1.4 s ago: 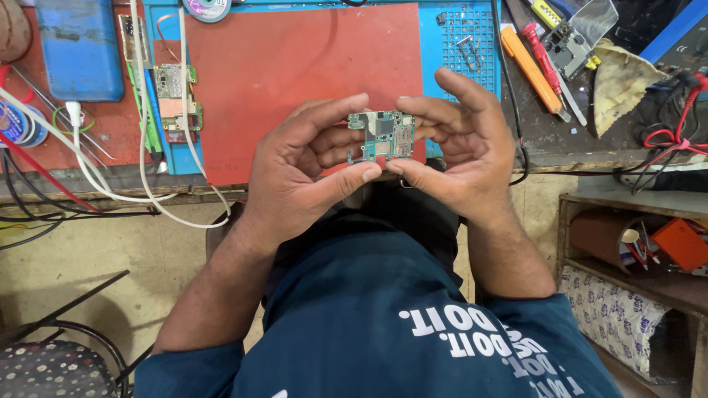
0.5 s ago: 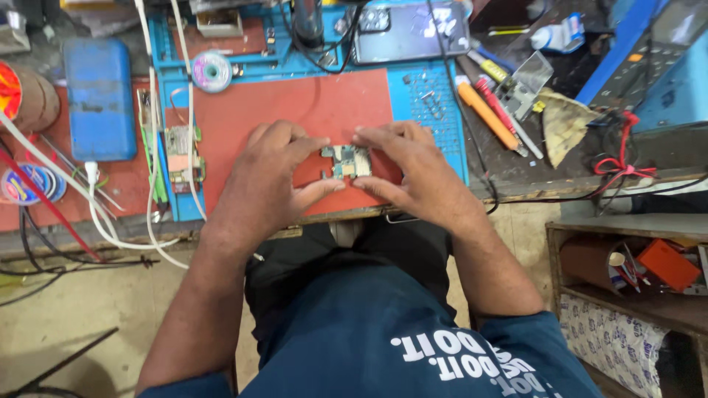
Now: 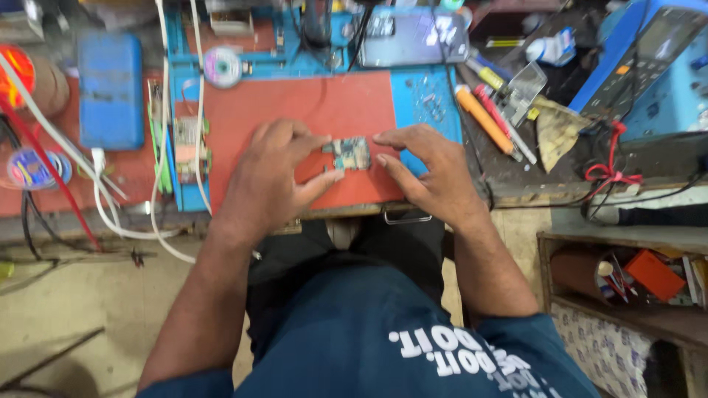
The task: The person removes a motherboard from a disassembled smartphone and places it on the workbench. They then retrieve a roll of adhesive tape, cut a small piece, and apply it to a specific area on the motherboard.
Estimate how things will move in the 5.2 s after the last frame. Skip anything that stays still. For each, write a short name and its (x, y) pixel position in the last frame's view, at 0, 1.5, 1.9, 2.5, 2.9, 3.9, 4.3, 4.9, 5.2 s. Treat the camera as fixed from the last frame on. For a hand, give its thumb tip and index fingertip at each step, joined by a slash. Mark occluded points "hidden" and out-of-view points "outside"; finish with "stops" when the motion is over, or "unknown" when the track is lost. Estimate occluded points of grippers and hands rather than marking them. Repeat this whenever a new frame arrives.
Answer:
green smartphone motherboard: (350, 154) (351, 162) (363, 174) (356, 175) (357, 185) (338, 141) stops
wooden drawer of tools: hidden hidden hidden hidden hidden (173, 226) (151, 275) (138, 275) (138, 275)
left hand: (335, 178)/(324, 141) (331, 168)/(325, 150) (345, 181)/(336, 165) (346, 181)/(331, 159) (337, 171)/(312, 157) (152, 240)/(171, 232) (57, 331)/(79, 330) unknown
right hand: (381, 159)/(382, 136) (367, 164)/(373, 127) (383, 173)/(393, 133) (373, 174)/(382, 130) (350, 200)/(362, 161) (269, 245)/(257, 233) (277, 282)/(270, 271) (306, 289)/(303, 286) (302, 310)/(296, 291)

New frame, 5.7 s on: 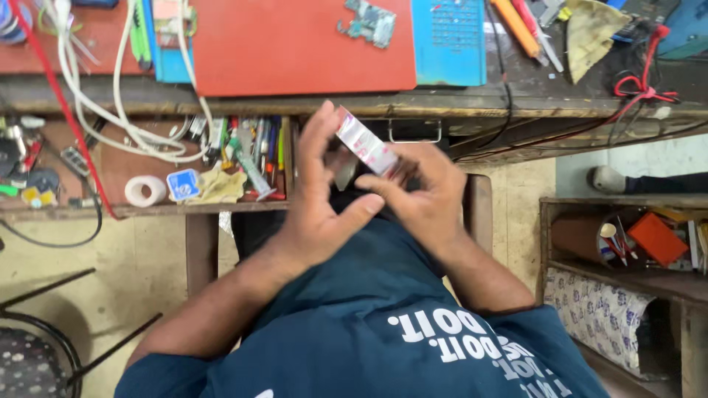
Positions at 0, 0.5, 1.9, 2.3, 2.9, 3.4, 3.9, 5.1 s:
large roll of foil tape: (365, 147) (371, 148) (322, 67) (314, 39) (320, 50) stops
left hand: (367, 193)/(330, 122) (364, 179)/(367, 161) (351, 125)/(343, 97) (336, 100)/(329, 70) (333, 143)/(316, 116) (319, 127)/(303, 101) (334, 117)/(321, 68) (329, 112)/(339, 54)
right hand: (366, 185)/(385, 154) (384, 215)/(377, 182) (375, 134)/(420, 114) (349, 138)/(383, 126) (328, 138)/(354, 122) (335, 126)/(340, 89) (350, 115)/(346, 88) (346, 111)/(349, 93)

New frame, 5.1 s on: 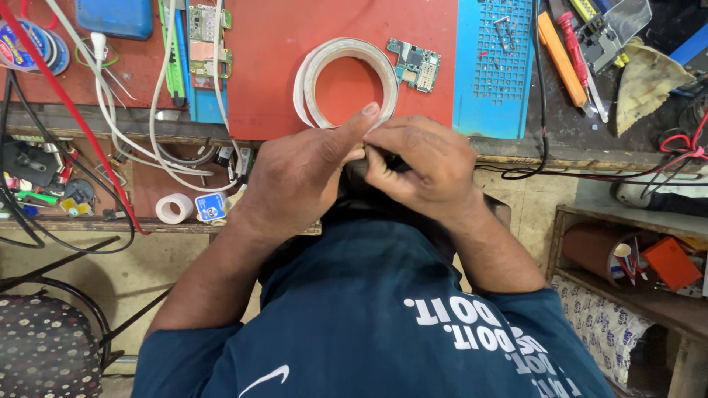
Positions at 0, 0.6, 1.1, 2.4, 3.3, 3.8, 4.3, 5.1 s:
left hand: (353, 148)/(369, 107) (361, 150)/(338, 93) (366, 147)/(377, 104) (352, 166)/(356, 137) (359, 171)/(362, 162) (317, 187)/(296, 148) (308, 187)/(285, 130) (307, 179)/(282, 126)
right hand: (370, 146)/(375, 132) (384, 145)/(396, 122) (379, 145)/(387, 113) (380, 157)/(383, 149) (387, 165)/(406, 130) (338, 185)/(348, 149) (325, 187)/(334, 154) (325, 189)/(335, 155)

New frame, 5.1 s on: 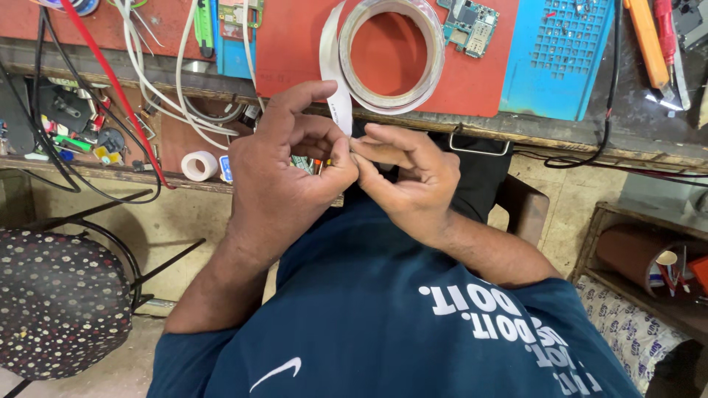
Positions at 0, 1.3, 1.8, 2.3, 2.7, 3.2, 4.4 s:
left hand: (343, 147)/(325, 86) (319, 151)/(285, 108) (314, 162)/(269, 68) (318, 160)/(262, 67) (309, 120)/(246, 81) (311, 107)/(225, 42) (341, 161)/(319, 109)
right hand: (360, 161)/(376, 126) (344, 152)/(347, 139) (321, 161)/(310, 136) (323, 128)/(333, 103) (325, 109)/(347, 66) (330, 104)/(350, 23) (364, 84)/(386, 41)

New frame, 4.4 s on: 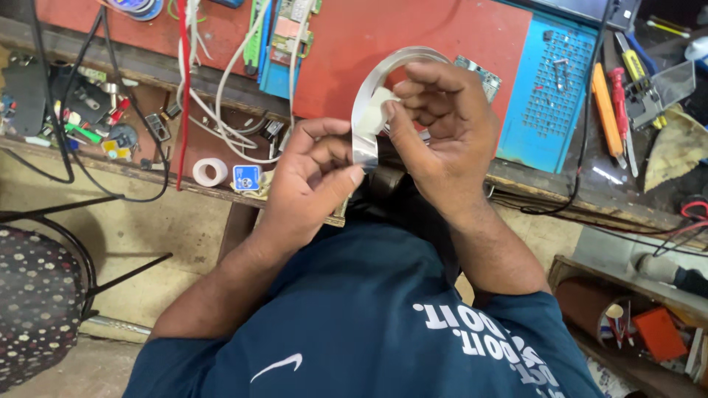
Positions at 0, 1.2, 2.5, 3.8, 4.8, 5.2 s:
left hand: (358, 175)/(345, 127) (393, 160)/(400, 148) (414, 179)/(426, 164) (431, 196)/(463, 176) (453, 182)/(447, 180) (469, 182)/(463, 181)
right hand: (391, 111)/(416, 78) (411, 179)/(409, 164) (552, 206)/(578, 181) (455, 215)/(464, 205) (458, 199)/(471, 183) (469, 207)/(481, 210)

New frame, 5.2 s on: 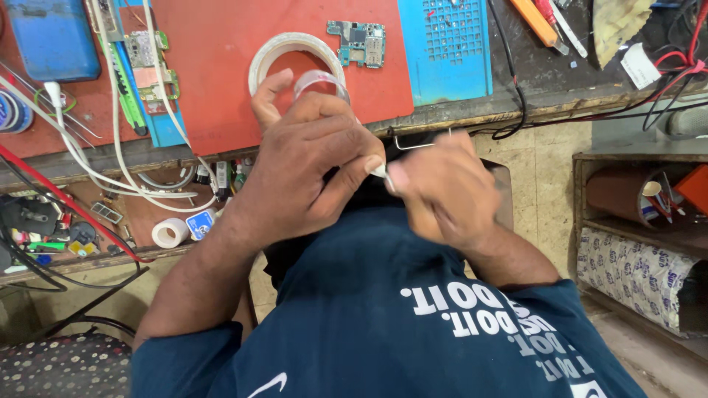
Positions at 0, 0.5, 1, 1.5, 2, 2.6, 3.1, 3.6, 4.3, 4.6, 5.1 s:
crumpled foil tape scrap: (384, 176) (447, 37) (526, 22) stops
strip of foil tape: hidden hidden (258, 97) (370, 78) (376, 85) (378, 89) (378, 94) (372, 93) (385, 101) (373, 91) (379, 101)
left hand: (375, 156)/(371, 157) (272, 116)/(288, 108) (268, 132)/(233, 106) (378, 133)/(370, 94) (380, 108)/(386, 87) (381, 120)/(390, 98) (385, 124)/(395, 105) (389, 122)/(396, 100) (388, 119)/(396, 107) (404, 130)/(394, 112) (407, 144)/(397, 131)
right hand: (394, 178)/(403, 178) (441, 35)/(456, 28) (299, 124)/(264, 105) (385, 122)/(416, 102) (399, 101)/(403, 75) (399, 105)/(416, 97) (401, 118)/(427, 115) (407, 114)/(412, 113) (419, 120)/(441, 86) (431, 127)/(432, 96) (423, 147)/(425, 123)

